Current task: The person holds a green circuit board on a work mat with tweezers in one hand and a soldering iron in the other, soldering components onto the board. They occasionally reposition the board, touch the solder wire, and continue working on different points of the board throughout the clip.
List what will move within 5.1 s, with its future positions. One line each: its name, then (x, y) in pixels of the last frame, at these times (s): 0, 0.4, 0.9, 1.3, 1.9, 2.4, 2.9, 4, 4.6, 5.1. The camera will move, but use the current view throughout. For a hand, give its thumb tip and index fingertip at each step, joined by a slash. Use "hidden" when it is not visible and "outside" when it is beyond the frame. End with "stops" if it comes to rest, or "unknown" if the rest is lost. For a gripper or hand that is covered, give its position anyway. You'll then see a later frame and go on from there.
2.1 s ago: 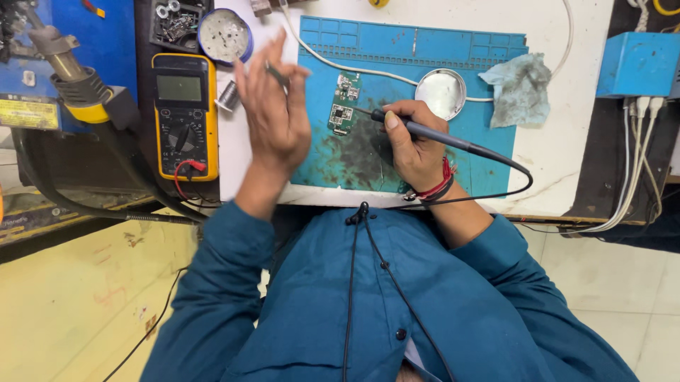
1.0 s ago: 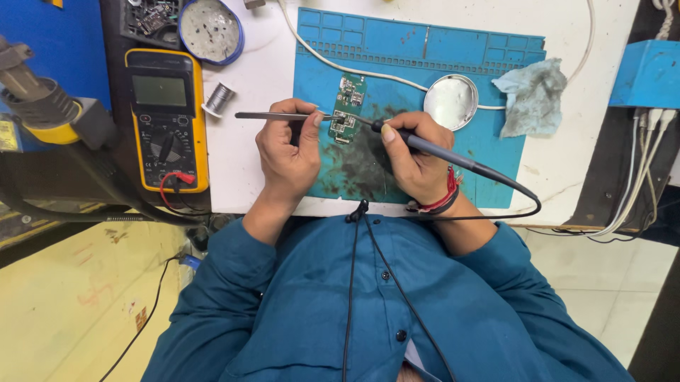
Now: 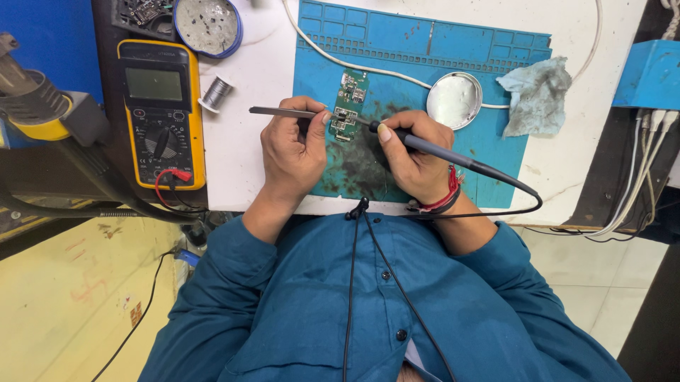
green circuit board: (347, 105) (347, 105) (347, 105) (347, 105) (347, 105) (347, 105) (347, 105) (348, 101) (362, 106) (362, 106)
metal tweezers: (292, 112) (293, 115) (291, 113) (290, 114) (291, 111) (290, 111) (290, 105) (262, 104) (288, 105) (295, 113)
grey soldering iron: (425, 145) (425, 146) (425, 147) (427, 149) (424, 168) (424, 168) (432, 161) (379, 144) (421, 150) (421, 157)
left hand: (328, 110)/(321, 108) (327, 112)/(320, 110) (325, 109)/(319, 107) (324, 110)/(317, 107) (323, 108)/(316, 106) (323, 107)/(317, 105) (321, 103)/(315, 100) (291, 98)/(284, 89) (322, 103)/(314, 97) (328, 110)/(325, 105)
right hand: (383, 128)/(388, 125) (383, 129)/(387, 128) (382, 129)/(386, 129) (381, 131)/(387, 132) (371, 138)/(376, 135) (371, 137)/(376, 136) (382, 128)/(387, 123) (369, 132)/(354, 111) (385, 120)/(398, 102) (384, 136)/(388, 132)

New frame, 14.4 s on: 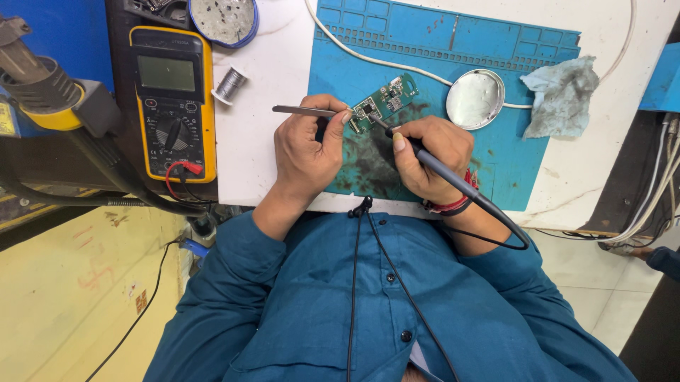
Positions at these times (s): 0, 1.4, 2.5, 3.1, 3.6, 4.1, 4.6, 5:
green circuit board: (381, 104) (381, 104) (365, 96) stops
grey soldering iron: (436, 164) (435, 168) (399, 153) (411, 151) (438, 163) (434, 162) stops
right hand: (398, 133)/(400, 135) (396, 135)/(399, 137) (376, 136)/(382, 105) (386, 137)/(403, 101) (403, 137)/(407, 136) (396, 136)/(402, 135) stops

